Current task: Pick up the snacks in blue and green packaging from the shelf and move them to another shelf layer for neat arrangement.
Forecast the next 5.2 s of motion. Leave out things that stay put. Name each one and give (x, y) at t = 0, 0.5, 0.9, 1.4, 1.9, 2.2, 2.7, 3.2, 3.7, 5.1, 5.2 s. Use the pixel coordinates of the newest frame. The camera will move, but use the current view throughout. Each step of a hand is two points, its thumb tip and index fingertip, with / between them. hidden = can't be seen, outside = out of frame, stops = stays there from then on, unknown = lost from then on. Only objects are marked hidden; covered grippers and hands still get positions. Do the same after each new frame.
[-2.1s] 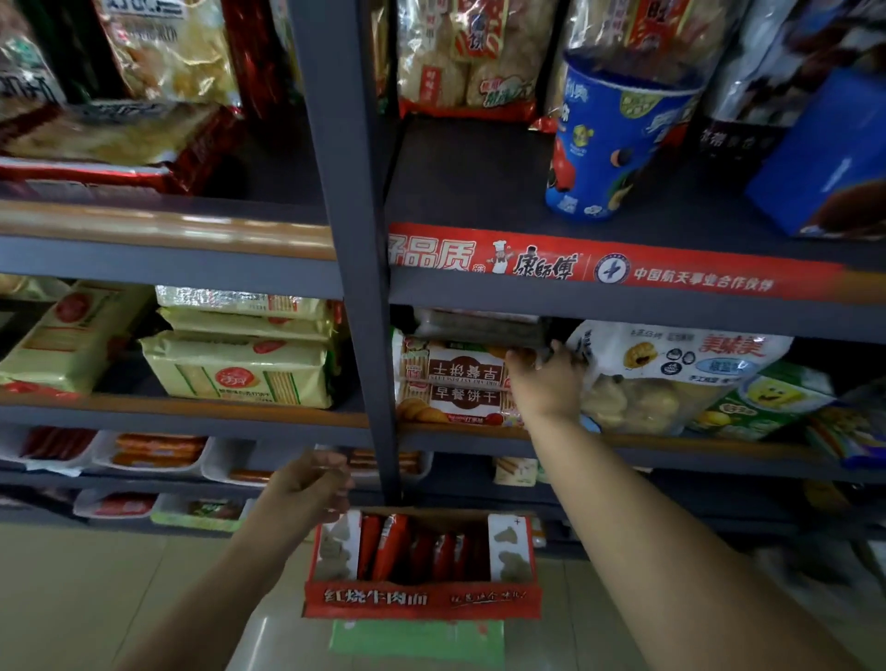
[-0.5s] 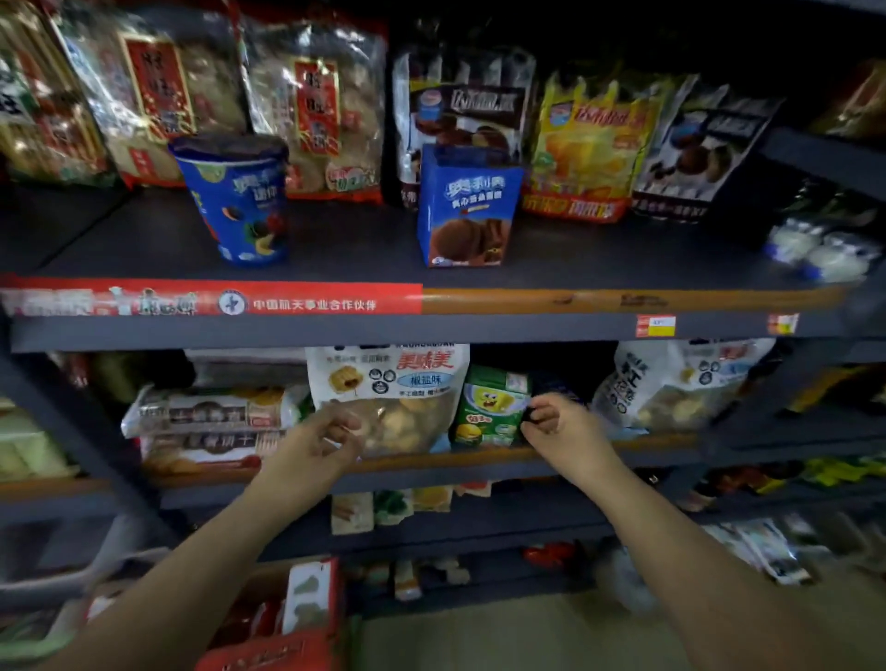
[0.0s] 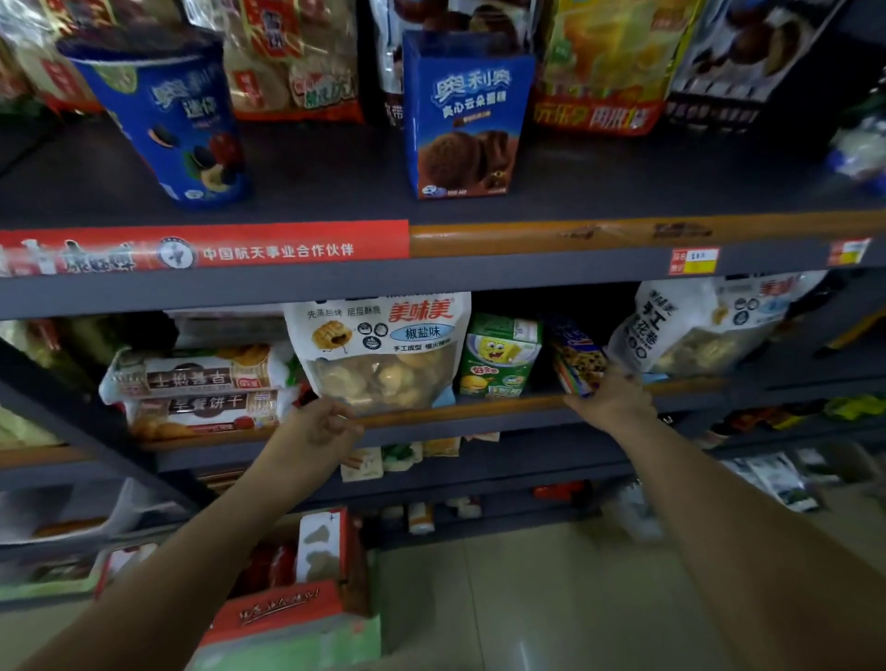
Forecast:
blue Chips Ahoy cookie package: (577, 358) (639, 387) (611, 483) (408, 483) (359, 514) (379, 502) (320, 541) (172, 638) outside hidden hidden
green SpongeBob snack box: (498, 356) (498, 356) (498, 356) (498, 356) (500, 357) (540, 398) (425, 485) (323, 542) outside outside outside
left hand: (359, 428)/(362, 424) (495, 453)/(492, 452) (605, 468)/(612, 497) (422, 479)/(405, 476) (370, 506)/(359, 490) (391, 501)/(380, 469) (328, 521)/(324, 493) (175, 603)/(183, 585) outside unknown
right hand: (560, 395)/(606, 367) (653, 424)/(674, 390) (664, 582)/(674, 515) (519, 409)/(543, 333) (506, 361)/(520, 315) (551, 352)/(570, 321) (412, 414)/(410, 427) (284, 479)/(297, 484) outside outside outside

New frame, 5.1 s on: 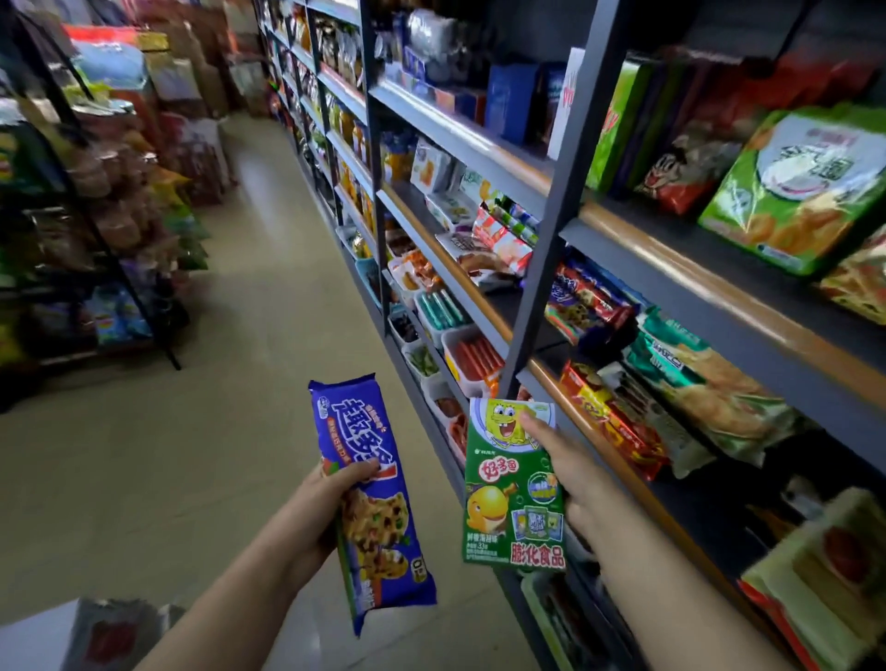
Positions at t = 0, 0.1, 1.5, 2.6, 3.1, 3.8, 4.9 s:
blue Chips Ahoy cookie package: (370, 498) (367, 462) (204, 230) (221, 226) (274, 238) (434, 224) (497, 252)
green SpongeBob snack box: (514, 484) (501, 466) (332, 301) (335, 292) (375, 307) (469, 321) (455, 309)
left hand: (386, 465)/(377, 461) (384, 444)/(375, 439) (258, 261)/(263, 266) (272, 256)/(278, 266) (310, 269)/(317, 276) (454, 252)/(459, 264) (508, 297)/(498, 308)
right hand: (511, 418)/(501, 428) (495, 402)/(489, 415) (340, 261)/(343, 275) (343, 252)/(348, 268) (392, 272)/(393, 284) (503, 298)/(500, 307) (495, 304)/(495, 308)

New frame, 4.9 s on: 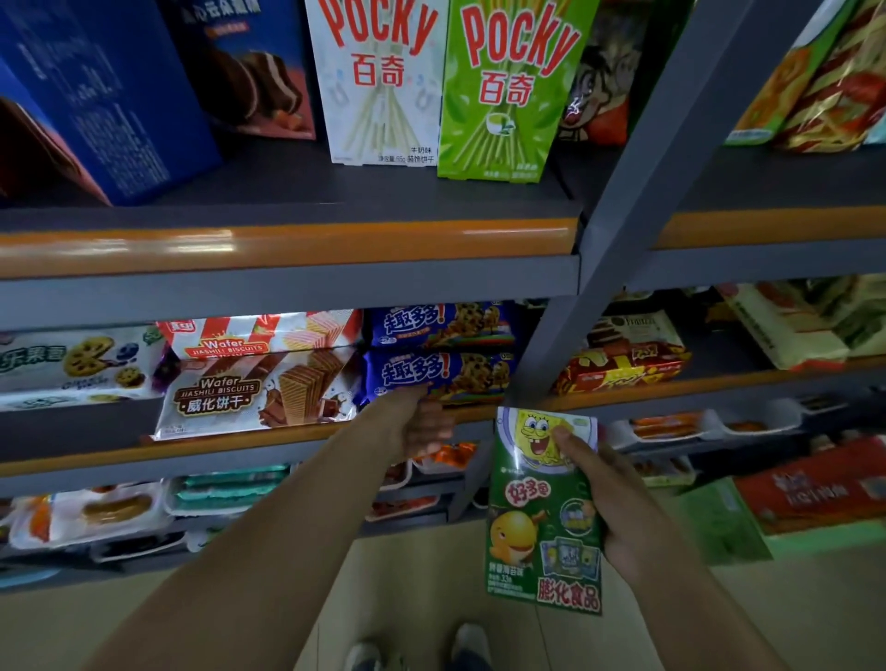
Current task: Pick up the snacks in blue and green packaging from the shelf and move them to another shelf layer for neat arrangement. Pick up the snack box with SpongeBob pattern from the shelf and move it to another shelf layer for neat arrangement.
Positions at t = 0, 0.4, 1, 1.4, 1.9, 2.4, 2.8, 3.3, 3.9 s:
green SpongeBob snack box: (544, 509) (502, 502) (489, 496) (428, 453) (216, 334) hidden hidden hidden hidden
left hand: (432, 386)/(446, 411) (381, 397)/(374, 366) (389, 397)/(392, 380) (303, 402)/(309, 394) outside unknown
right hand: (548, 433)/(536, 433) (503, 427)/(492, 425) (488, 418)/(480, 410) (411, 370)/(405, 352) (150, 153)/(206, 80) unknown

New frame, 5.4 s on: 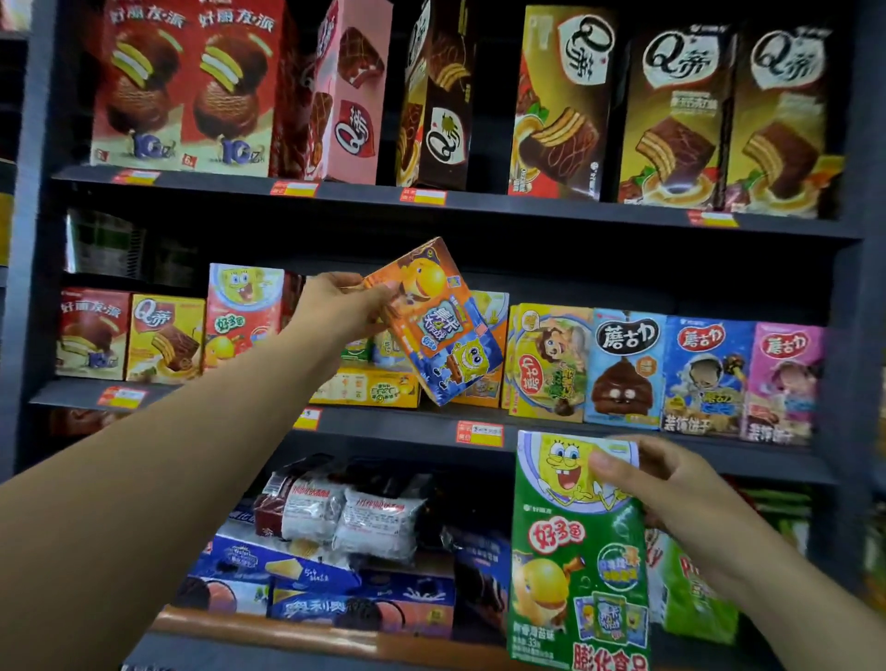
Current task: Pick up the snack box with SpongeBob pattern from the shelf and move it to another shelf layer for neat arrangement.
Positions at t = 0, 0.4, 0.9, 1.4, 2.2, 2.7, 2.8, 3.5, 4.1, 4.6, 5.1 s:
green SpongeBob snack box: (580, 556) (604, 569) (587, 566) (492, 553) (345, 329) (355, 334) (353, 335) (304, 330) stops
orange SpongeBob snack box: (435, 321) (468, 345) stops
yellow SpongeBob snack box: (365, 387) (365, 387) (365, 387) (354, 384) (27, 415) outside (0, 464) (258, 466) (342, 428) (332, 451) (352, 407)
left hand: (397, 286)/(369, 286) (452, 296)/(422, 282) (437, 331)/(412, 304) (314, 407)/(330, 353) outside/(22, 340) outside/(36, 389) outside/(51, 385) (141, 410)/(220, 367) (293, 443)/(305, 411) (313, 404)/(327, 369) (270, 404)/(309, 380)
right hand: (584, 451)/(580, 441) (617, 483)/(610, 465) (593, 479)/(587, 464) (493, 462)/(489, 445) (342, 268)/(355, 278) (335, 280)/(366, 285) (335, 283)/(365, 285) (281, 441)/(252, 454) (330, 430)/(361, 406) (360, 400)/(386, 353) (367, 458)/(393, 450)

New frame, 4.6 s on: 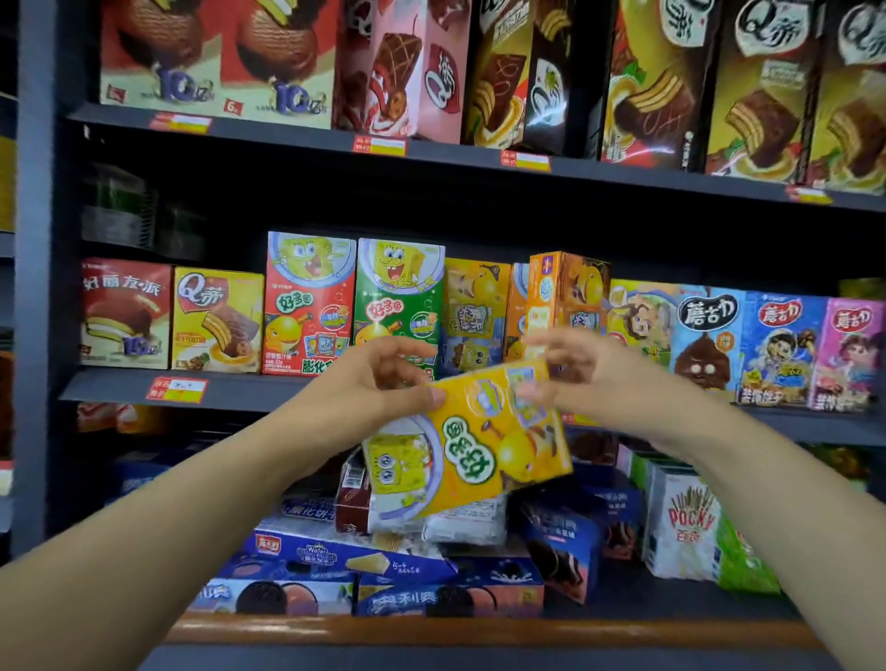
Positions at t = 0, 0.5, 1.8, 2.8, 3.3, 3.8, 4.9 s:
green SpongeBob snack box: (399, 304) (399, 304) (399, 304) (390, 311) (390, 311) (388, 286) (379, 315)
yellow SpongeBob snack box: (467, 440) (473, 392) (488, 296) (484, 329) stops
left hand: (447, 390)/(447, 351) (429, 393)/(415, 364) (331, 353)/(328, 336) (311, 363)/(309, 344) (301, 370)/(301, 351) (300, 384)/(300, 365) (362, 389)/(350, 358)
right hand: (513, 385)/(510, 333) (510, 447)/(506, 436) (505, 261)/(520, 217) (395, 282)/(398, 215) (363, 261)/(381, 230) (374, 230)/(377, 188) (415, 259)/(396, 221)

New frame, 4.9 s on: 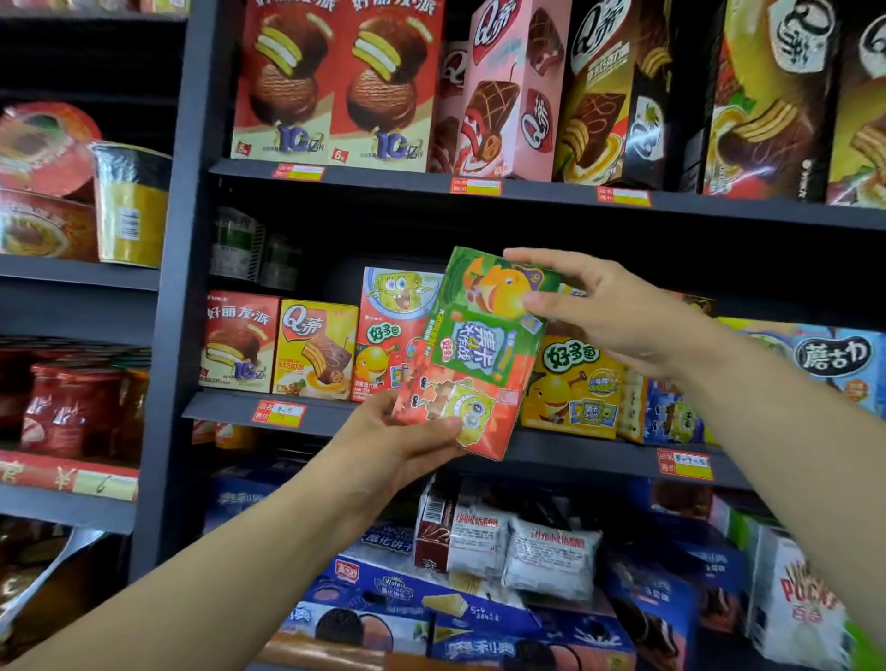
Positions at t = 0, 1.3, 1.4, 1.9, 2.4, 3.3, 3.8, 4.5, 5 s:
green SpongeBob snack box: (478, 353) (468, 348) (474, 333) (473, 347) (481, 347) stops
orange SpongeBob snack box: (667, 394) (667, 394) (667, 394) (667, 394) (667, 394) (678, 367) (684, 368) (681, 370) (725, 375)
left hand: (462, 426)/(444, 393) (448, 414)/(442, 379) (434, 399)/(423, 368) (395, 393)/(391, 373) (404, 398)/(406, 372) (551, 455)/(538, 429) (527, 431)/(513, 402) (526, 452)/(516, 416) (554, 470)/(545, 439)
right hand: (516, 298)/(498, 261) (493, 304)/(488, 269) (492, 289)/(493, 258) (478, 307)/(498, 276) (500, 319)/(511, 278) (655, 351)/(688, 290) (637, 395)/(692, 301) (672, 355)/(731, 286) (713, 376)/(718, 289)

